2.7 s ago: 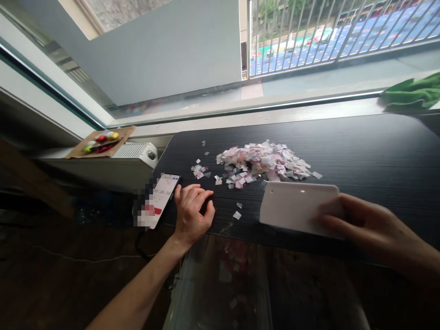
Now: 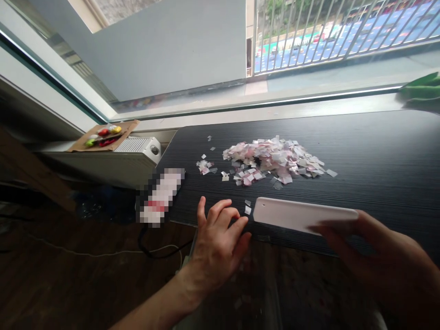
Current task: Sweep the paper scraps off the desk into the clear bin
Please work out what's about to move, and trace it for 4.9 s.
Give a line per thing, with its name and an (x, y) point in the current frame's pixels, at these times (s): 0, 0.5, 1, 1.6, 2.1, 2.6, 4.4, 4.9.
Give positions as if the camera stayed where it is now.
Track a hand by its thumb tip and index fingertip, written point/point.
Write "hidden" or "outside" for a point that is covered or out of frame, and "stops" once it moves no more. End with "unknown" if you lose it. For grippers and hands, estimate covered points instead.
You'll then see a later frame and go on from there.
white plastic scraper: (305, 217) (359, 221) (425, 225) (402, 229) (404, 248) (390, 242) (292, 229) (293, 204)
left hand: (246, 230)/(249, 221) (263, 234)/(267, 216) (307, 240)/(310, 216) (309, 244)/(311, 234) (316, 259)/(325, 252) (279, 251)/(291, 246) (228, 231)/(227, 219) (220, 231)/(221, 222)

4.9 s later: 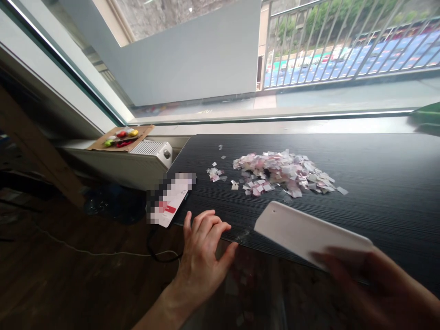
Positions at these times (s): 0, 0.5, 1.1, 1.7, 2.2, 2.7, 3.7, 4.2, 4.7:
white plastic scraper: (302, 219) (304, 197) (299, 203) (317, 206) (303, 199) (339, 197) (356, 233) (368, 243) (370, 207)
left hand: (228, 239)/(230, 230) (236, 212)/(240, 207) (237, 214)/(241, 209) stops

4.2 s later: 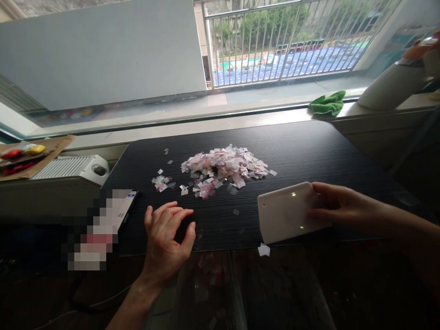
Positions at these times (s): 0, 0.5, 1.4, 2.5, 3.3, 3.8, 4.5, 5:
white plastic scraper: (291, 212) (288, 183) (258, 185) (261, 220) (258, 218) (248, 215) (235, 211) (231, 223)
left hand: (190, 223)/(193, 215) (189, 222)/(192, 215) (189, 222)/(192, 214) (188, 223)/(191, 214) (182, 236)/(186, 224) (179, 248)/(184, 235) (178, 254)/(185, 242) (178, 257)/(186, 246)
right hand: (304, 210)/(301, 204) (299, 194)/(304, 191) (267, 203)/(272, 194) (263, 230)/(277, 213) (260, 231)/(269, 220) unknown

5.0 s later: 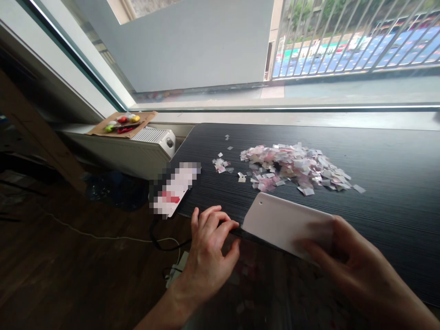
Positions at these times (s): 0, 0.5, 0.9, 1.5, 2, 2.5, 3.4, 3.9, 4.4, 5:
white plastic scraper: (289, 225) (293, 231) (291, 227) (305, 230) (312, 183) (309, 192) (302, 191) (307, 198) (311, 204) (314, 219)
pile of paper scraps: (293, 166) (293, 166) (293, 166) (293, 166) (292, 155) (293, 158) (293, 159) (293, 162) stops
left hand: (229, 236)/(238, 229) (229, 239)/(238, 234) (229, 235)/(241, 232) (228, 246)/(243, 244) (222, 233)/(234, 225) (223, 234)/(234, 223) (224, 234)/(236, 224) (233, 227)/(244, 218) (235, 231)/(248, 220) (233, 233)/(245, 225)
right hand: (302, 239)/(306, 236) (307, 246)/(308, 241) (305, 242)/(306, 239) (316, 252)/(315, 245) (321, 201)/(326, 193) (321, 205)/(323, 197) (313, 205)/(310, 196) unknown

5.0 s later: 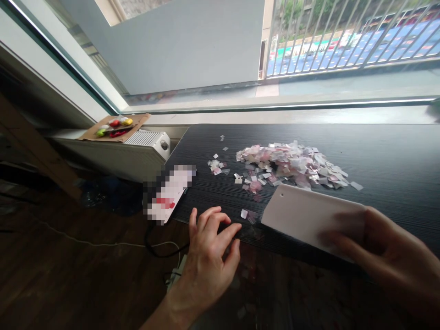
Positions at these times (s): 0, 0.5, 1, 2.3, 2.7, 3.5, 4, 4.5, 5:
white plastic scraper: (313, 219) (304, 231) (305, 239) (314, 216) (308, 217) (300, 223) (298, 228) (291, 217) (284, 229)
left hand: (231, 237)/(243, 228) (239, 239)/(248, 234) (234, 246)/(243, 245) (235, 243)/(243, 243) (235, 244)/(243, 243) (224, 240)/(234, 233) (225, 242)/(234, 236) stops
right hand: (325, 231)/(329, 227) (320, 241)/(317, 236) (321, 251)/(321, 243) (318, 232)/(328, 226) (318, 233)/(320, 228) (313, 237)/(313, 233) (311, 242)/(313, 239) (302, 233)/(307, 229) (299, 240)/(302, 236)

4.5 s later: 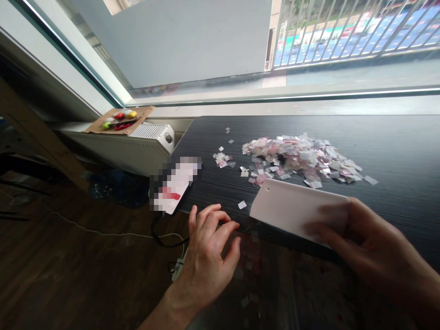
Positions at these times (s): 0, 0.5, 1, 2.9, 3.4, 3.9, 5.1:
white plastic scraper: (300, 211) (292, 223) (313, 228) (428, 241) (407, 243) hidden (319, 190)
left hand: (231, 234)/(240, 228) (228, 235)/(238, 229) (229, 235)/(238, 229) (233, 231)/(241, 224) (233, 230)/(240, 223) (232, 230)/(241, 223) (241, 212)/(250, 200)
right hand: (312, 227)/(317, 224) (309, 235)/(312, 231) (325, 244)/(324, 234) outside outside/(434, 250) unknown

